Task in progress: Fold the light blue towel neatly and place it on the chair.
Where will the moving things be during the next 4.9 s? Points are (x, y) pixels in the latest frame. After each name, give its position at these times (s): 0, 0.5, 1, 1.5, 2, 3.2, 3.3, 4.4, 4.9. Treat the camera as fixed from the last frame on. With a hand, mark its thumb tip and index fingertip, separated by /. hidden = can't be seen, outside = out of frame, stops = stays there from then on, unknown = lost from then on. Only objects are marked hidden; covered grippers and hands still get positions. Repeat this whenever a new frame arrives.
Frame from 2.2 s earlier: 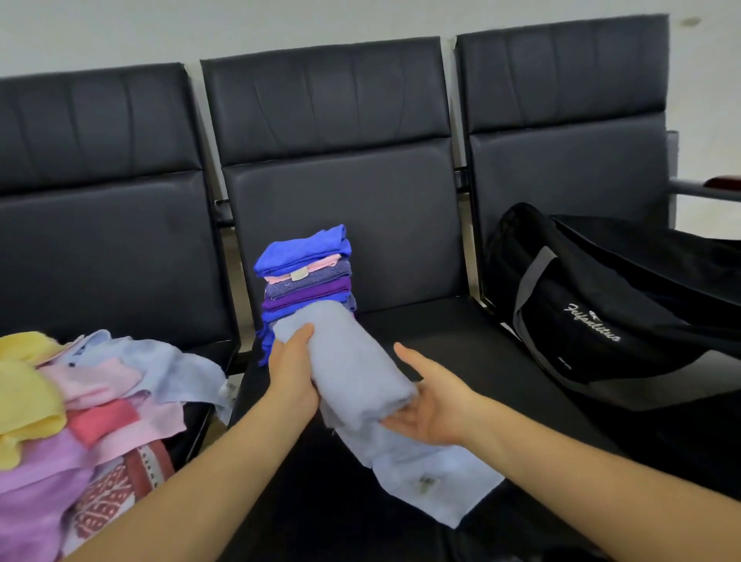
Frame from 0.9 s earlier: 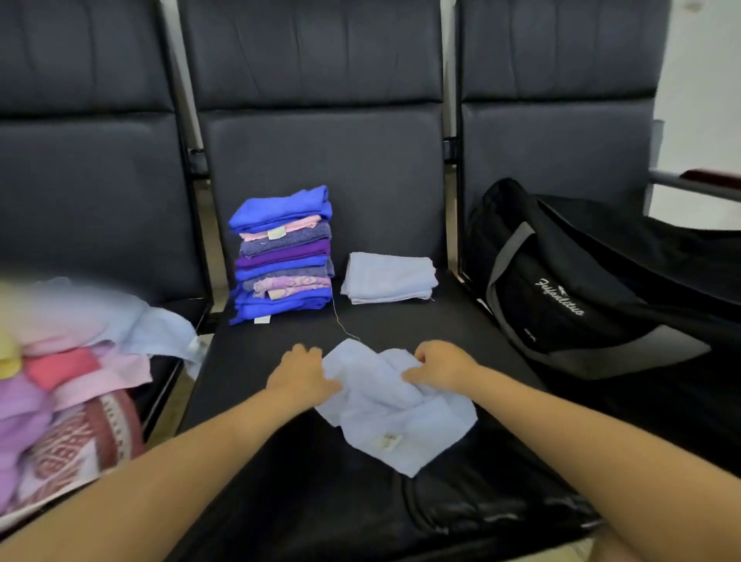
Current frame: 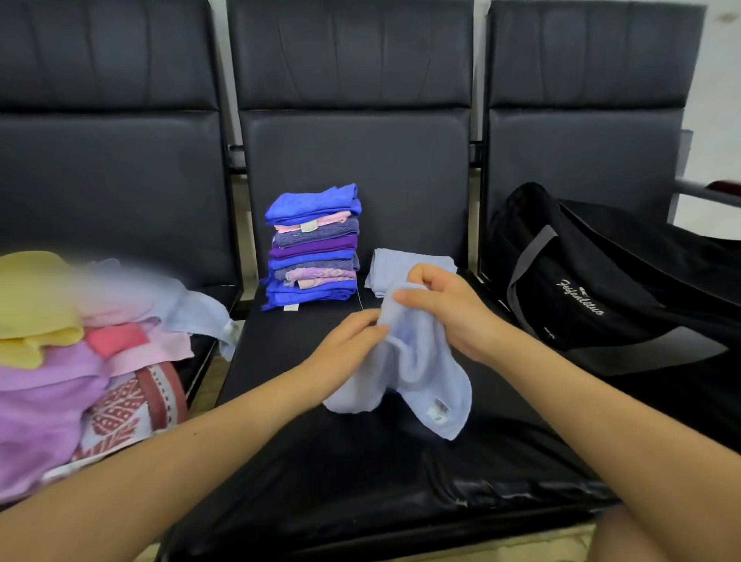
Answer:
small light blue towel: (408, 359) (404, 352) (362, 311) (398, 439) (379, 409) (373, 372) (371, 373) (376, 380) (367, 393)
left hand: (385, 325)/(398, 318) (344, 330)/(333, 345) (284, 246)/(306, 245) (281, 316)/(293, 327) (292, 326)/(286, 344) (377, 445)/(368, 444) (372, 448)/(362, 442) (281, 364)/(294, 374) (284, 357)/(286, 366)
right hand: (392, 294)/(420, 295) (440, 269)/(446, 265) (441, 242)/(460, 267) (426, 319)/(447, 334) (423, 320)/(420, 323) (393, 441)/(399, 436) (397, 426)/(401, 426) (447, 364)/(437, 367) (425, 347)/(445, 360)

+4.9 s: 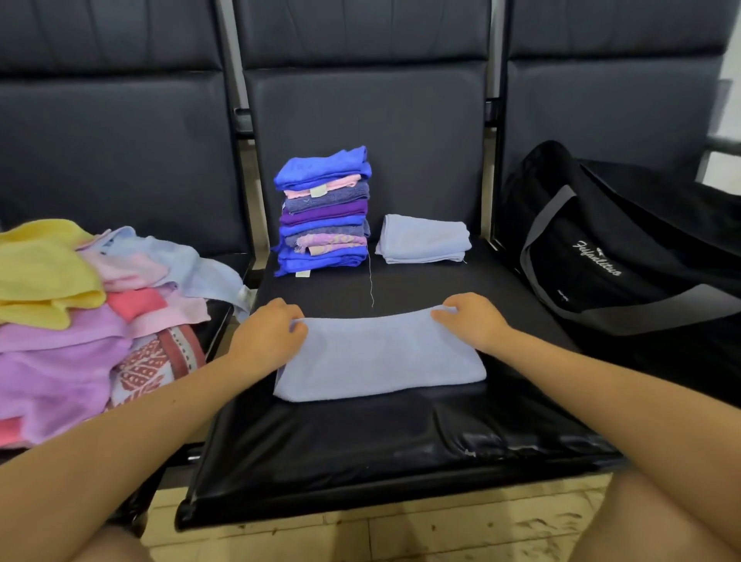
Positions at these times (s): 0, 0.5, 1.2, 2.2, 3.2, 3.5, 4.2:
small light blue towel: (379, 356) (386, 357) (336, 360) (331, 357) (364, 314) (361, 298) (422, 229)
left hand: (298, 318)/(300, 327) (335, 333)/(340, 315) (298, 348)/(299, 333) (292, 318)/(293, 340) (335, 279)/(357, 286) (343, 262)/(344, 254) (390, 226)/(378, 223)
right hand: (436, 309)/(455, 321) (433, 343)/(460, 337) (349, 339)/(355, 351) (333, 322)/(331, 330) (372, 291)/(367, 289) (372, 290)/(365, 298) (453, 220)/(466, 213)

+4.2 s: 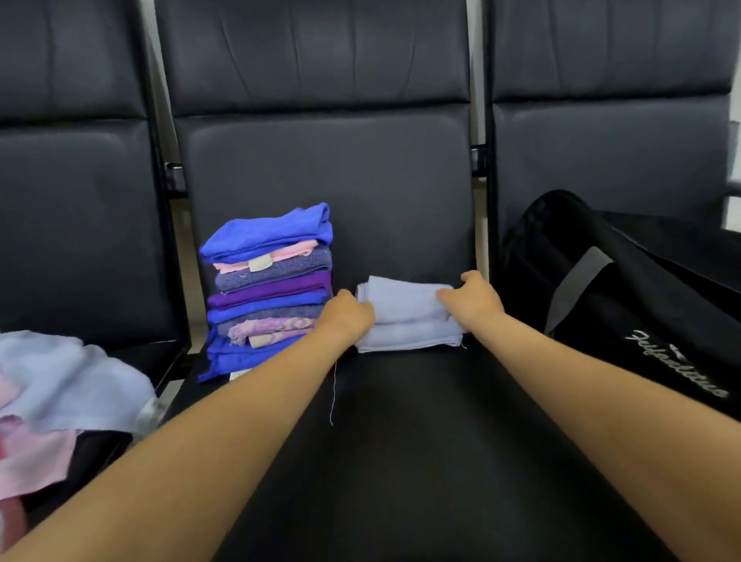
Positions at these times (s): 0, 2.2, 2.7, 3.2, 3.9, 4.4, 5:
long light blue towel: (70, 385) hidden (81, 281) (231, 367) (381, 529) (376, 522) (365, 506)
left hand: (362, 301)/(349, 295) outside outside (17, 317)/(52, 338) (266, 514)/(290, 499) (295, 450)/(279, 423) (309, 397)/(322, 399)

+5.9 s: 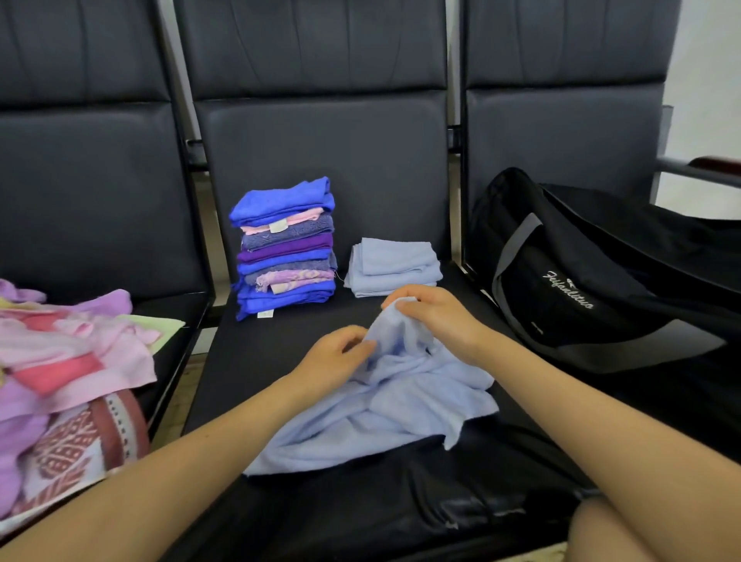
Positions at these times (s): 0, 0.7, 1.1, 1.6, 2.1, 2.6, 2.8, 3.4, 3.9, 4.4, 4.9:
long light blue towel: (382, 403) (360, 366) (345, 402) (359, 410) (351, 384) (361, 384) (374, 384) (366, 401) (360, 405) (377, 396) (362, 388)
left hand: (370, 340)/(375, 350) (292, 284)/(302, 287) (278, 340)/(268, 317) (356, 344)/(344, 338) (274, 281)/(282, 289) (305, 321)/(306, 308) (362, 398)/(346, 405) (293, 346)/(309, 358) (295, 436)/(264, 437) (344, 398)/(343, 412) (419, 416)/(404, 400)
right hand: (400, 303)/(383, 307) (419, 241)/(407, 234) (381, 353)/(389, 336) (388, 348)/(392, 355) (407, 295)/(416, 302) (431, 331)/(439, 315) (424, 348)/(436, 353) (434, 347)/(432, 363) (463, 349)/(463, 360) (460, 322)/(459, 333) (464, 422)/(457, 405)

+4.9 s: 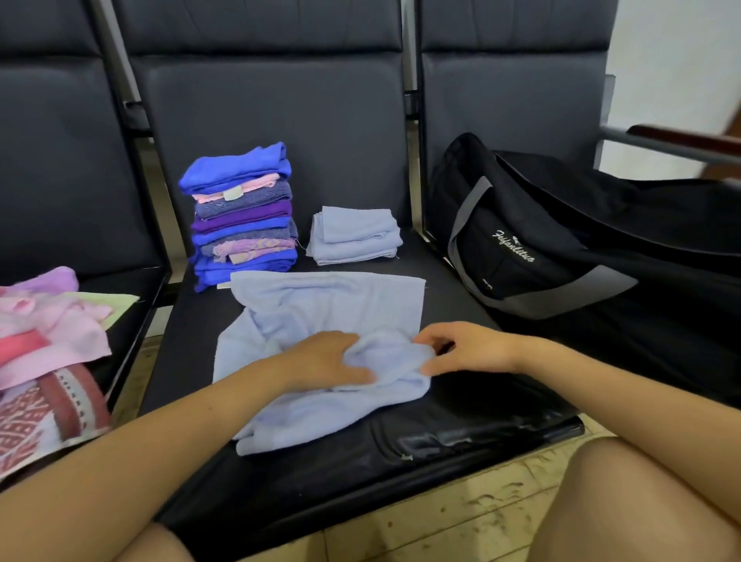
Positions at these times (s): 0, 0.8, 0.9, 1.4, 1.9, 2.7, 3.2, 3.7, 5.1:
long light blue towel: (324, 348) (326, 327) (323, 330) (323, 347) (318, 345) (316, 340) (321, 349) (308, 181) (323, 357)
left hand: (378, 369)/(366, 358) (251, 215)/(262, 219) (231, 231)/(244, 236) (273, 368)/(253, 345) (241, 324)/(246, 337) (234, 257)/(226, 274) (245, 288)/(234, 293) (126, 70)/(135, 59) (266, 322)/(263, 328)
right hand: (420, 371)/(414, 358) (397, 295)/(430, 300) (400, 306)/(432, 311) (404, 336)/(433, 344) (401, 312)/(414, 319) (410, 276)/(419, 283) (405, 285)/(414, 283) (433, 79)/(418, 84) (370, 288)/(374, 262)

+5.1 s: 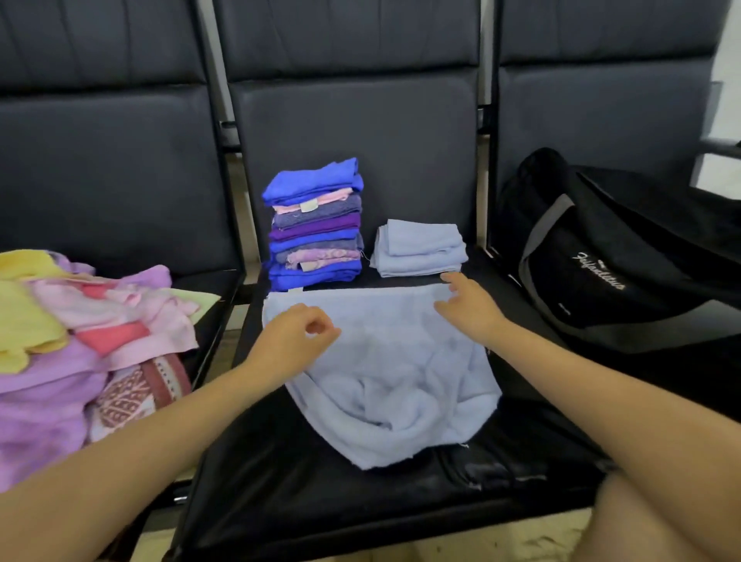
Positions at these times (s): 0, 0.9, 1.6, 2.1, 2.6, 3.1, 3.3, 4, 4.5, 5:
long light blue towel: (384, 369) (377, 368) (371, 372) (371, 378) (376, 387) (366, 381) (357, 370) (351, 353) (377, 386) (371, 390)
left hand: (336, 330)/(332, 336) (264, 364)/(267, 375) (322, 359)/(316, 370) (257, 373)/(250, 384) (346, 321)/(339, 286) (330, 227)/(344, 231) (341, 189)/(333, 205) (224, 228)/(222, 238) (285, 312)/(287, 327) (292, 298)/(286, 292)
right hand: (436, 303)/(440, 277) (498, 408)/(508, 410) (406, 383)/(434, 393) (429, 419)/(446, 426) (413, 365)/(416, 376) (403, 283)/(400, 268) (348, 257)/(328, 253) (442, 250)/(425, 251) (465, 312)/(464, 317) (445, 301)/(455, 281)

